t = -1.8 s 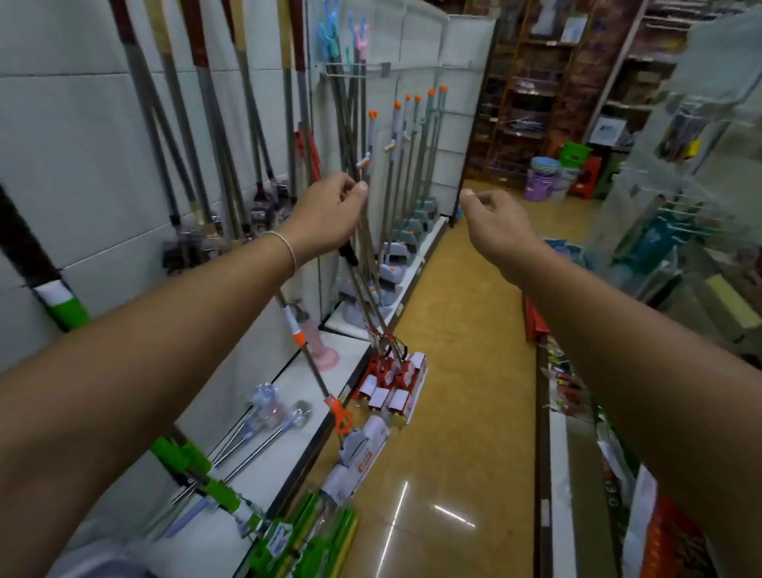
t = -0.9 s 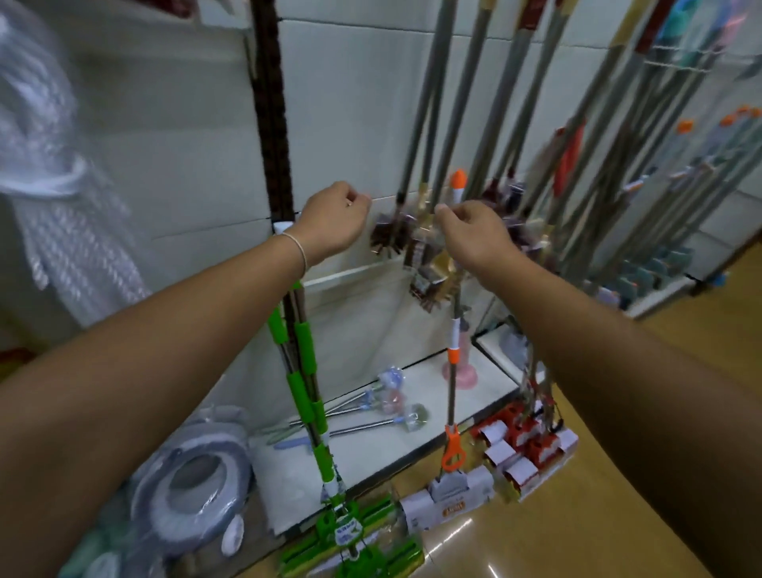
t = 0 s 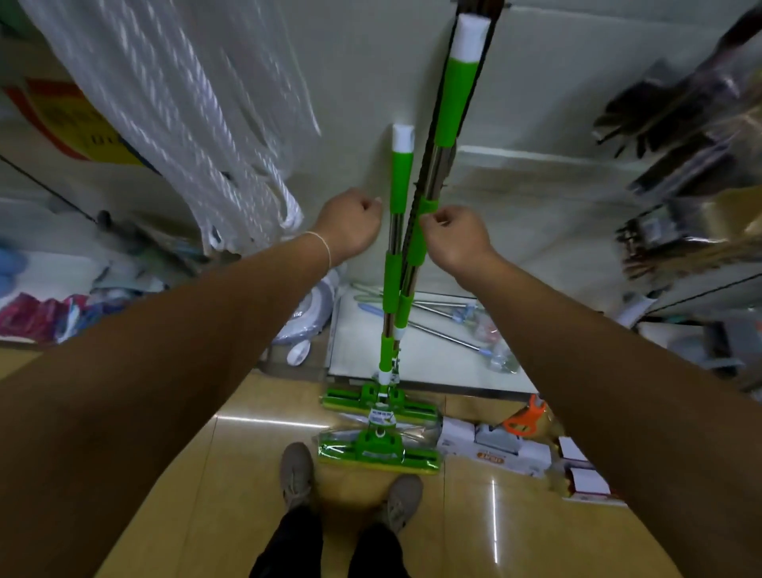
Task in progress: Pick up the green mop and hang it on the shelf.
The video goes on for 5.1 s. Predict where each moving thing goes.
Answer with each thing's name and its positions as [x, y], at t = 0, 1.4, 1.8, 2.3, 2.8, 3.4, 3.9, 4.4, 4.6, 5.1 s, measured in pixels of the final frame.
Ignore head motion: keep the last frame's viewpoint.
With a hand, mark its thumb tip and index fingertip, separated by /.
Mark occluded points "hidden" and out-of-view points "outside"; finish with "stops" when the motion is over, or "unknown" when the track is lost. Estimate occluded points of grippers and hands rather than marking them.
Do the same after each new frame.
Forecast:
green sponge mop: [392, 288] [411, 364] [489, 463] outside hidden hidden hidden hidden hidden hidden
left hand: [375, 201]/[368, 225] [443, 325]/[415, 339] [601, 479]/[553, 468] unknown
right hand: [422, 215]/[422, 232] [409, 352]/[415, 351] [512, 457]/[523, 451] outside unknown

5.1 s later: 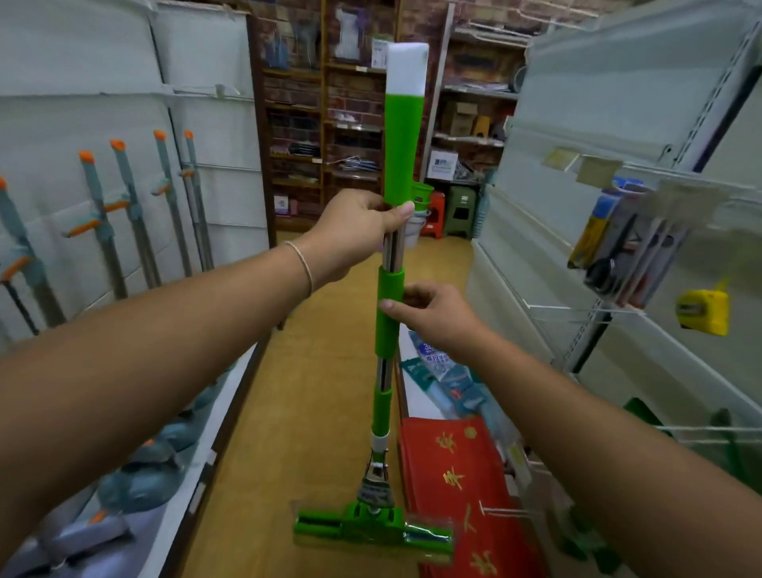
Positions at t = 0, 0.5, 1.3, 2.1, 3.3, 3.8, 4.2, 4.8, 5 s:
green sponge mop: [387, 337] [371, 273] [364, 221] [409, 209] [489, 202] [501, 186] [507, 170] [516, 154] [522, 157]
left hand: [412, 202]/[410, 212] [389, 177]/[390, 181] [379, 155]/[379, 161] [419, 173]/[420, 174] [519, 150]/[518, 155] [530, 106]/[536, 134] [552, 89]/[550, 101] [567, 60]/[562, 76] [573, 64]/[568, 79]
right hand: [380, 304]/[386, 298] [414, 167]/[412, 170] [376, 131]/[374, 133] [420, 131]/[421, 133] [512, 99]/[515, 106] [538, 76]/[544, 83] [550, 49]/[553, 58] [561, 23]/[563, 36] [567, 27]/[567, 41]

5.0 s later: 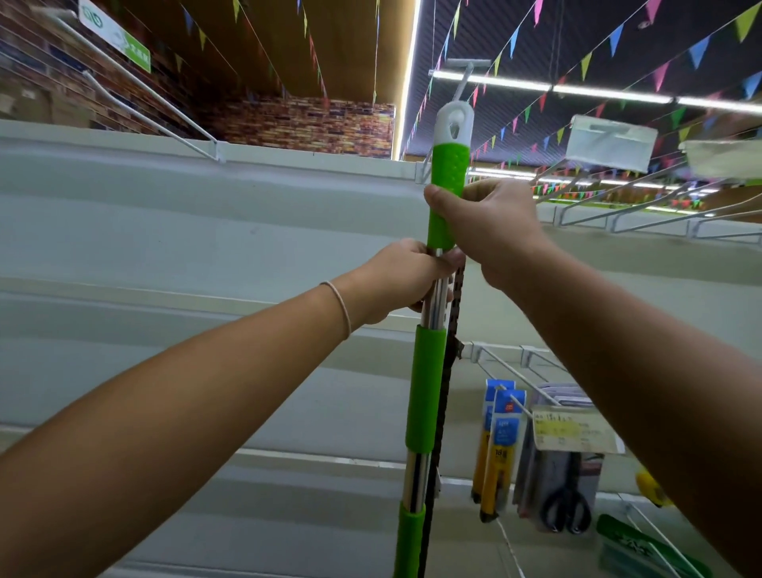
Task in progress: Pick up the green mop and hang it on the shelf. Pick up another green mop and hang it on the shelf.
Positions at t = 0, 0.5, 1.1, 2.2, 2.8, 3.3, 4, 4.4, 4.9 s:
green sponge mop: [421, 427] [418, 412] [408, 384] [408, 386] [408, 386] hidden hidden hidden hidden
left hand: [462, 253]/[454, 275] [449, 263]/[441, 281] [437, 254]/[429, 275] [405, 298]/[409, 309] [566, 303]/[555, 319] outside unknown
right hand: [424, 185]/[440, 212] [416, 212]/[428, 235] [406, 218]/[422, 234] [445, 251]/[456, 268] [568, 307]/[585, 312] outside unknown

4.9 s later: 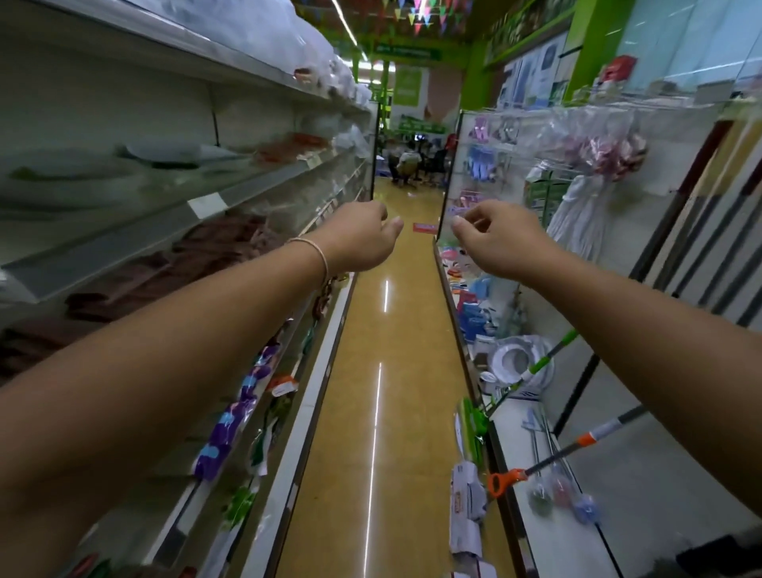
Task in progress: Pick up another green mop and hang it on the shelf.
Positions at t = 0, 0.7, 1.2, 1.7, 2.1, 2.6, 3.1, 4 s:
left hand: [403, 216]/[383, 222] [418, 188]/[407, 195] [426, 186]/[419, 187] [454, 182]/[450, 183] [499, 187]/[497, 189] [556, 214]/[557, 217] [584, 253]/[594, 253] [572, 296]/[581, 298]
right hand: [449, 215]/[461, 224] [451, 186]/[458, 191] [447, 190]/[457, 188] [475, 183]/[485, 185] [516, 192]/[526, 194] [572, 216]/[583, 221] [605, 258]/[615, 269] [608, 293]/[612, 301]

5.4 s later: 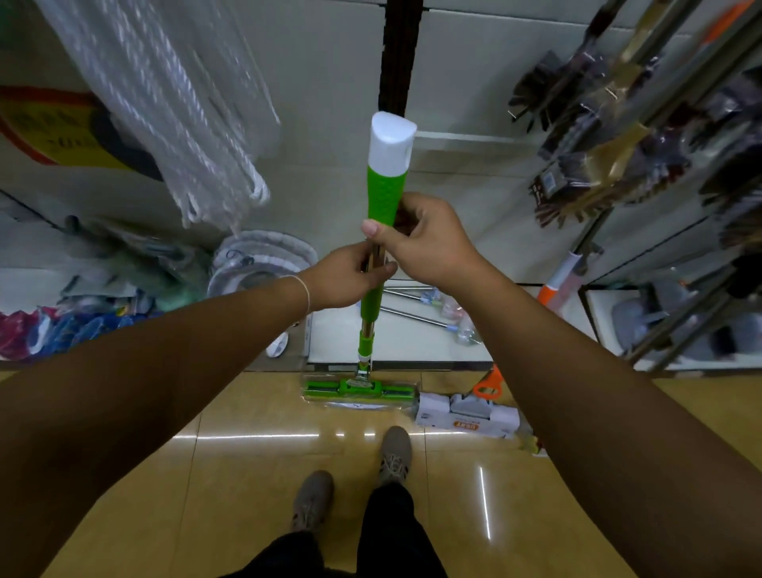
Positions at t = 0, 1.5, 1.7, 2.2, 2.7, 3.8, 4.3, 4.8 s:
green sponge mop: [370, 305] outside outside hidden outside outside outside hidden

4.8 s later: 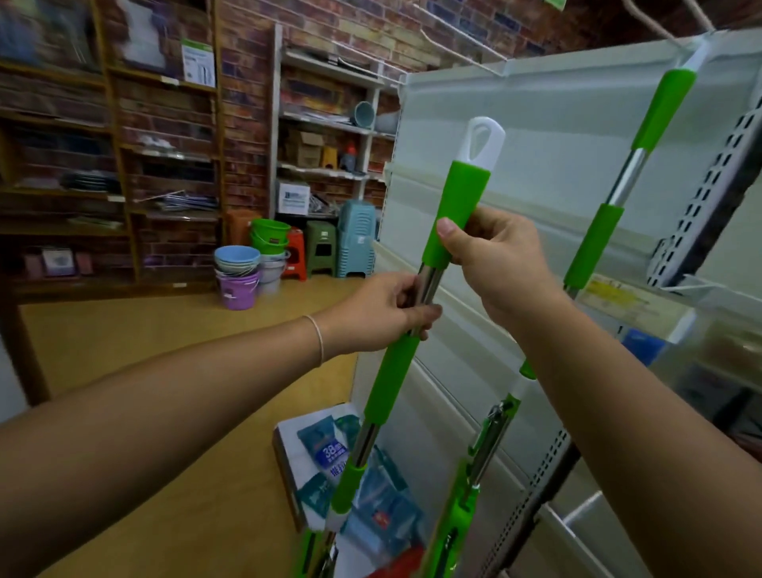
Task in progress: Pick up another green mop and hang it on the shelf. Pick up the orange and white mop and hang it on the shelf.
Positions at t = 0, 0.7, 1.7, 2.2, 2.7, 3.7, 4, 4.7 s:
green sponge mop: [382, 399] [439, 287] [491, 235] [519, 249] [534, 251] [537, 247] [537, 247] hidden
left hand: [439, 308]/[436, 306] [507, 220]/[502, 218] [585, 168]/[575, 173] [610, 182]/[606, 187] [624, 179]/[609, 190] [641, 169]/[651, 168] outside unknown
right hand: [437, 222]/[436, 219] [506, 141]/[506, 141] [593, 83]/[592, 88] [617, 107]/[610, 118] [628, 111]/[642, 127] [698, 149]/[725, 168] outside unknown

